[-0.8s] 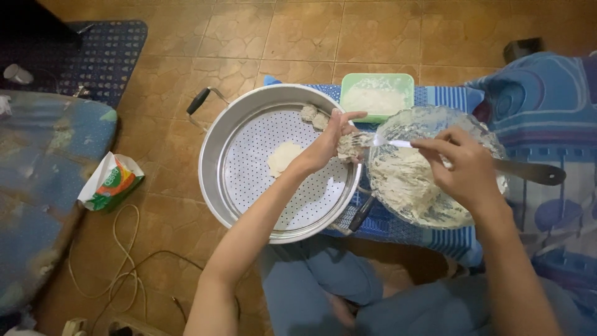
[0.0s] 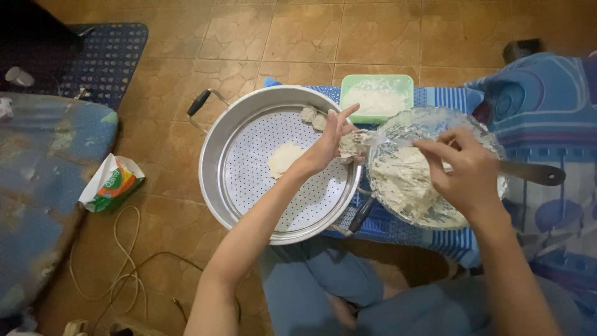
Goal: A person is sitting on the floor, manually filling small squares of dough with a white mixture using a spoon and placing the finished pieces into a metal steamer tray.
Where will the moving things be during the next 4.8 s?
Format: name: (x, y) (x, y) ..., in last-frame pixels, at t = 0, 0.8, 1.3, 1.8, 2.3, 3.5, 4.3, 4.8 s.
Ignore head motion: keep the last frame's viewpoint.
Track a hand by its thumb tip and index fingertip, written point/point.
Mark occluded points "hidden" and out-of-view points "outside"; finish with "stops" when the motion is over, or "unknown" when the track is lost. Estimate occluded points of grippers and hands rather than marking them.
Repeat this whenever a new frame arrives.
metal fork: (393, 141) (397, 138) (400, 136) (398, 140) (401, 128) (453, 173) (430, 169) (438, 150)
dough wrapper with white filling: (351, 146) (349, 136) (351, 137) (354, 140) (352, 140) (339, 131) (342, 133) (344, 126)
left hand: (330, 111)/(359, 105) (323, 108)/(351, 101) (328, 109)/(357, 101) (333, 113)/(362, 106) (334, 114)/(361, 106) (335, 114)/(345, 108) (338, 115)/(350, 108) (332, 106)/(351, 99)
right hand: (426, 150)/(417, 142) (433, 149)/(425, 137) (433, 148)/(424, 136) (432, 149)/(421, 139) (432, 143)/(424, 132) (474, 177)/(484, 172) (449, 170)/(450, 163) (456, 153)/(455, 147)

